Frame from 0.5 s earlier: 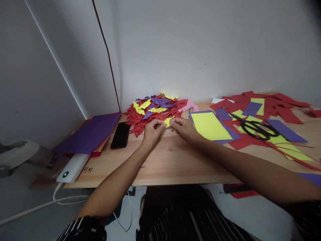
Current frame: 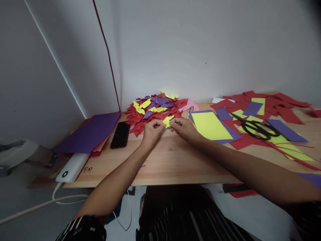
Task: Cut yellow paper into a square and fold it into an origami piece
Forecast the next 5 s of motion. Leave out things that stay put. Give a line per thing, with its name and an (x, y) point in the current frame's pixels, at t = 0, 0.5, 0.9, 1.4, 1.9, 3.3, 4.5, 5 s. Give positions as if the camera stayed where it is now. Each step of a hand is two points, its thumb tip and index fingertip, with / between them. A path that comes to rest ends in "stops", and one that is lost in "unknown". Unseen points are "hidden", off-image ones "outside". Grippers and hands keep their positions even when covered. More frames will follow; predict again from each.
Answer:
left hand: (166, 125)/(165, 126) (168, 126)/(165, 126) (168, 125)/(166, 127) (167, 124)/(166, 127) (168, 125)/(166, 128) (167, 126)/(166, 130) (166, 125)/(166, 130) (166, 128)/(163, 133)

